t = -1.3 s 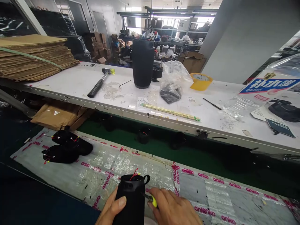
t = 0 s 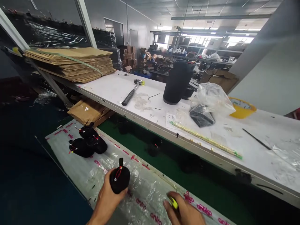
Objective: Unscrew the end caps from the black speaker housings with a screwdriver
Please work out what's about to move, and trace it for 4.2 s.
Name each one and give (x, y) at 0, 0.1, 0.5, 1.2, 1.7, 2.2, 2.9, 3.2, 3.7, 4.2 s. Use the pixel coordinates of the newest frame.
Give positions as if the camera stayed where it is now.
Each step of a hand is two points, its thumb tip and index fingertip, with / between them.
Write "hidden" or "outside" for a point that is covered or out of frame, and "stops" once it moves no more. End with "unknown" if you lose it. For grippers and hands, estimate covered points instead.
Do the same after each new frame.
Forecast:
black speaker housing with strap: (120, 179) (117, 175) (118, 170) stops
black speaker housing with strap: (154, 147) (154, 147) (157, 145) (157, 207) (149, 210) (148, 213) (148, 222) outside outside outside
yellow and black hand tool: hidden hidden (155, 149) (190, 202) (193, 216) (185, 213) (188, 212) outside outside outside
left hand: (125, 183)/(115, 169) (124, 179)/(113, 168) (118, 175)/(105, 164) (165, 206)/(173, 187) (149, 195)/(166, 213) (148, 194)/(159, 199) (148, 204)/(161, 215) (151, 211)/outside (146, 224)/(154, 206) (150, 220)/(161, 216)

